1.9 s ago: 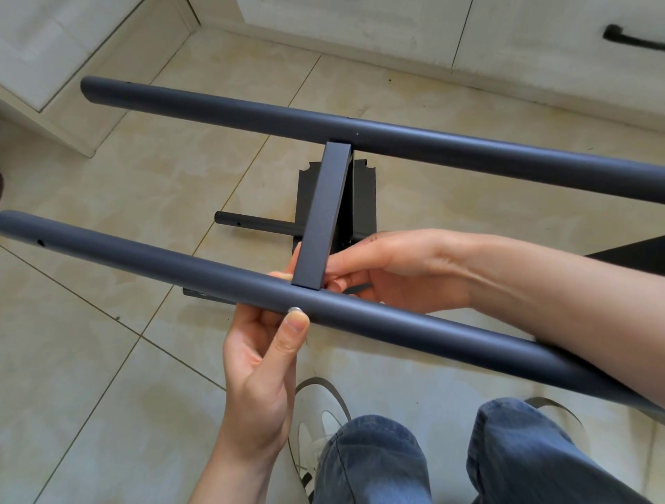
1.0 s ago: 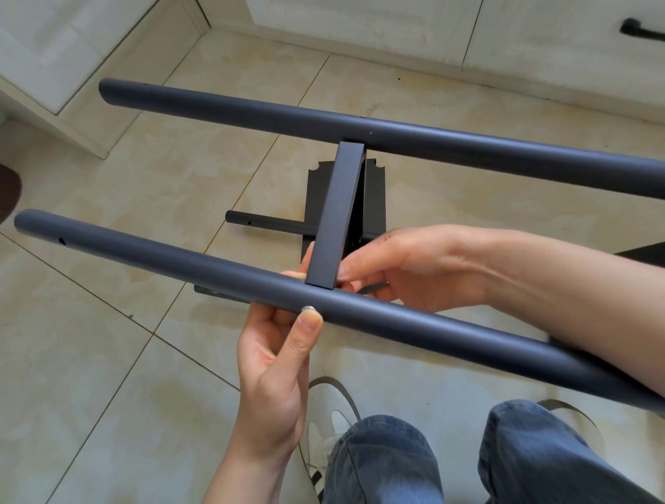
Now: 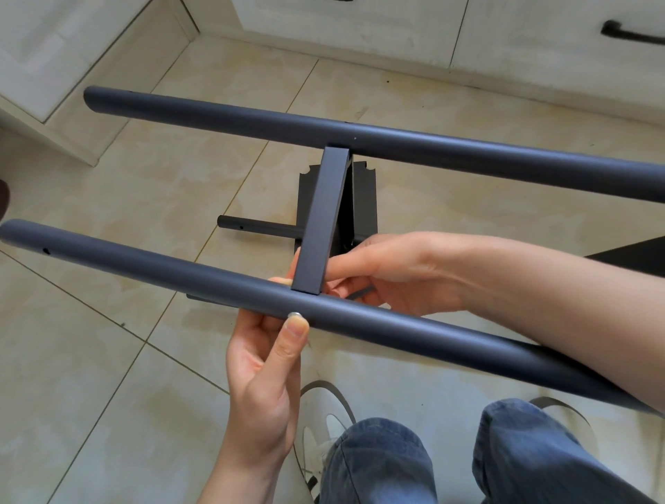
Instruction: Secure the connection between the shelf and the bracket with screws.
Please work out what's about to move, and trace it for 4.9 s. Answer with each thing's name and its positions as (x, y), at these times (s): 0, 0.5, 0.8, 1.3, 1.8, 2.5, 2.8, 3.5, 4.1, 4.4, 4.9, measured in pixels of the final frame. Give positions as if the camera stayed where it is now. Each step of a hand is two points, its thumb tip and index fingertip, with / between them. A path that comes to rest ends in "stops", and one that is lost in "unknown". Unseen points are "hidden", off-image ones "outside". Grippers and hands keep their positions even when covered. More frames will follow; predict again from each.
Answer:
dark metal four-post shelf rack: (324, 220) (324, 220) (325, 221) (325, 221) (325, 221) (325, 220) (327, 220) (329, 223) (334, 226) (347, 201) outside
left hand: (297, 308)/(293, 273) (299, 312)/(292, 280) (298, 310)/(293, 276) (298, 310)/(293, 277) (297, 310)/(294, 275) (300, 307)/(294, 271) (297, 305)/(292, 273) (300, 312)/(296, 270) (280, 272)/(292, 258) (288, 252)/(302, 227) unknown
right hand: (305, 279)/(328, 298) (310, 279)/(322, 297) (309, 279)/(336, 301) (313, 285)/(327, 301) (311, 282)/(319, 297) (313, 285)/(321, 299) (318, 281)/(313, 295) (366, 240)/(363, 260) (445, 142)/(434, 142) (479, 109)/(468, 122) outside

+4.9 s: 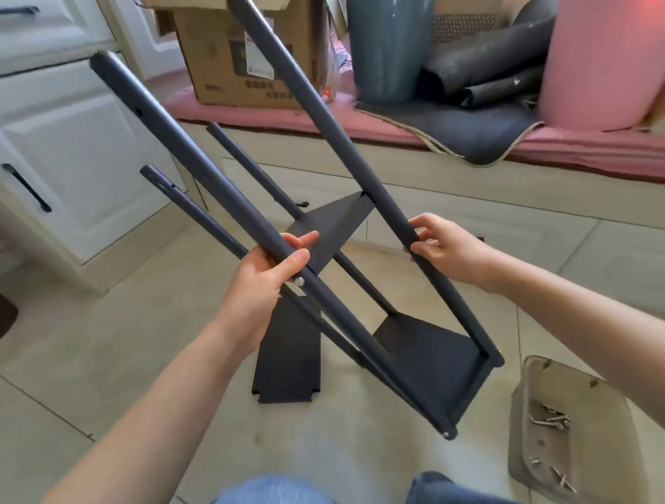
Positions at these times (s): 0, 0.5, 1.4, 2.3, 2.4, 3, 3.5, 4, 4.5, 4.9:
dark metal four-post shelf rack: (324, 231) (374, 240) (380, 256) (375, 260) (374, 260) (376, 267) (378, 267) (394, 271) (395, 272) (399, 273)
left hand: (305, 251)/(302, 247) (347, 282)/(347, 265) (324, 291)/(326, 270) (383, 345)/(380, 326) (399, 348)/(390, 315) (376, 343)/(392, 316) (381, 332)/(408, 309) (403, 338)/(430, 313) (402, 339)/(433, 317) (458, 360)/(435, 319)
right hand: (411, 242)/(403, 227) (447, 316)/(446, 300) (403, 361)/(418, 353) (395, 371)/(414, 363) (395, 372)/(413, 363) (404, 373)/(411, 366) (409, 374)/(410, 364) (434, 379)/(428, 358) (433, 380)/(428, 360) (432, 376)/(427, 364)

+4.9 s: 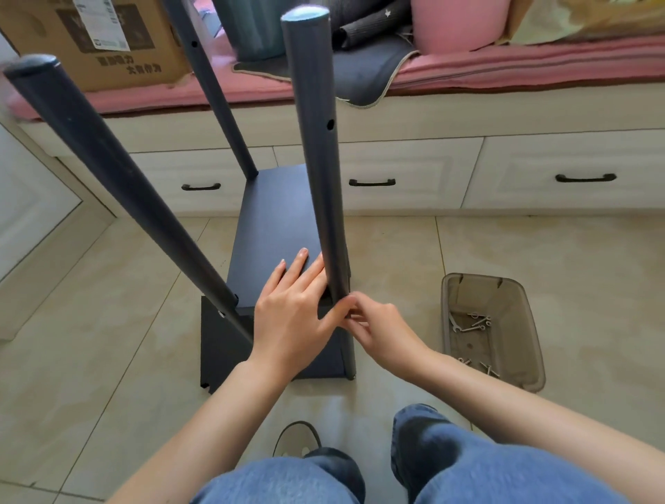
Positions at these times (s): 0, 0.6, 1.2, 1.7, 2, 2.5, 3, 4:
dark metal four-post shelf rack: (286, 229) (295, 219) (300, 217) (292, 219) (288, 219) (283, 218) stops
silver screw: hidden hidden hidden (471, 336) (418, 304) (360, 295) (354, 292) (355, 285)
left hand: (349, 294)/(331, 264) (342, 275)/(326, 264) (342, 268)/(328, 254) (345, 269)/(328, 254) (343, 283)/(324, 250) (350, 288)/(331, 242) (350, 288)/(330, 245) (338, 289)/(332, 240)
right hand: (340, 317)/(335, 307) (475, 333)/(474, 331) (479, 356)/(471, 355) (471, 340)/(482, 337) (416, 316)/(430, 316) (362, 310)/(375, 312) (357, 306)/(368, 308) (359, 292)/(366, 295)

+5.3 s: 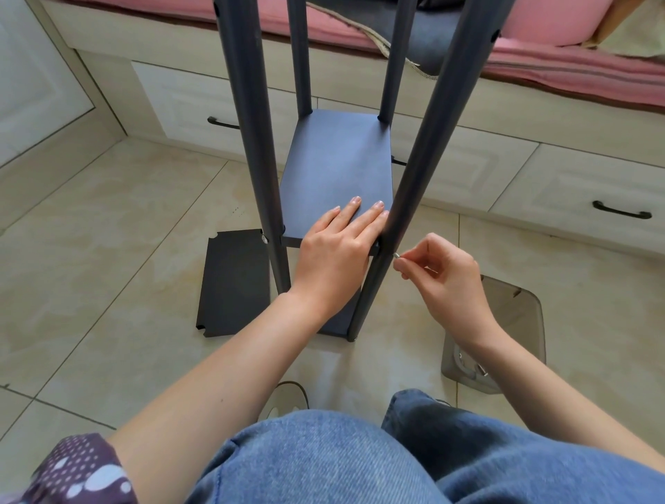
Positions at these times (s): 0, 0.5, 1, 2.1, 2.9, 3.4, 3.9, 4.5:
left hand: (361, 242)/(379, 209) (364, 242)/(380, 207) (355, 259)/(354, 269) (370, 232)/(385, 236) (367, 231)/(381, 240) (365, 235)/(380, 241) (368, 242)/(381, 249) (365, 239)/(382, 248)
right hand: (397, 261)/(407, 268) (395, 262)/(408, 268) (394, 264)/(405, 267) (397, 265)/(406, 268) (399, 269)/(407, 271) (393, 267)/(402, 266) (388, 262)/(396, 263) (394, 266)/(396, 260)

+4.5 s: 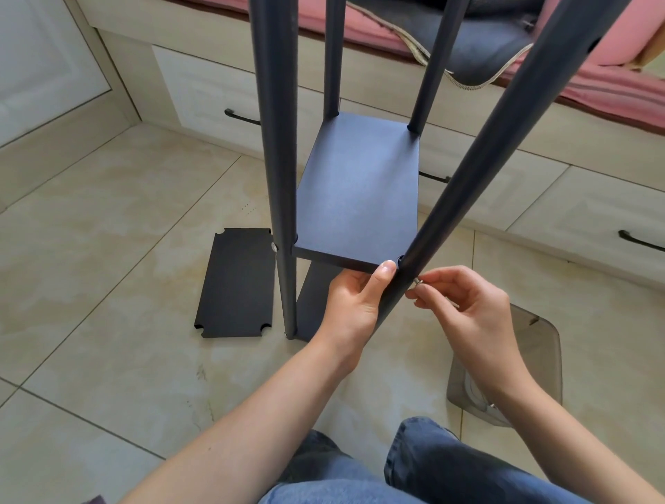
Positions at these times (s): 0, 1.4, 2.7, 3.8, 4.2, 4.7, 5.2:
dark metal four-post shelf rack: (359, 184) (364, 184) (369, 189) stops
silver screw: (417, 281) (419, 282) (421, 292) stops
left hand: (388, 256)/(405, 267) (400, 258)/(404, 267) (402, 265)/(412, 278) (403, 271)/(413, 289) (400, 275)/(410, 290) (396, 268)/(414, 287) (401, 274)/(420, 287)
right hand: (417, 289)/(420, 282) (421, 282)/(417, 287) (420, 301)/(426, 297) (419, 301)/(425, 298) (420, 302)/(427, 297) (420, 295)/(422, 296) (418, 301)/(424, 298)

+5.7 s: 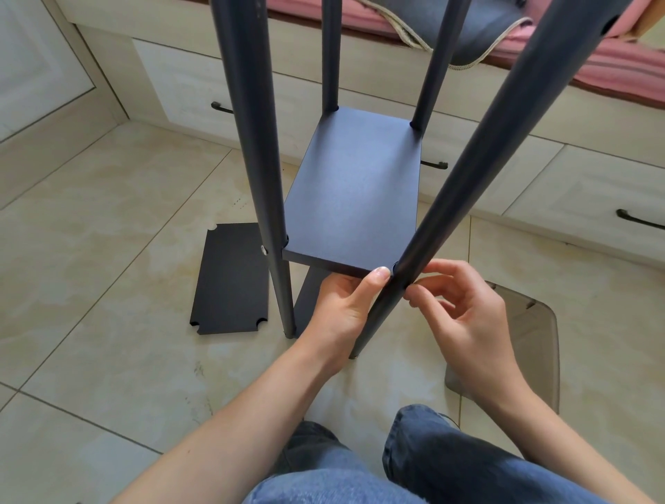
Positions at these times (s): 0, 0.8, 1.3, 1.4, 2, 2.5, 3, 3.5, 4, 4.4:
dark metal four-post shelf rack: (356, 183) (361, 185) (373, 184) (369, 181) (385, 191) (394, 185) (384, 193) (360, 186) (351, 148) (350, 152)
silver screw: (406, 291) (410, 287) (421, 290) (419, 291) (420, 288) (415, 288) (411, 289) (411, 288) (406, 234) (409, 232)
left hand: (389, 261)/(410, 271) (393, 281)/(400, 286) (444, 275)/(404, 202) (442, 271)/(403, 221) (431, 264)/(399, 238) (426, 269)/(401, 241) (366, 261)/(370, 277) (381, 268)/(386, 270) (385, 208)/(399, 217) (382, 210)/(397, 219)
right hand: (408, 287)/(415, 269) (410, 285)/(421, 275) (406, 294)/(421, 274) (405, 291)/(421, 279) (410, 287)/(421, 296) (405, 285)/(421, 295) (397, 290)/(418, 294) (405, 291)/(411, 294) (399, 235)/(408, 236) (403, 235)/(406, 234)

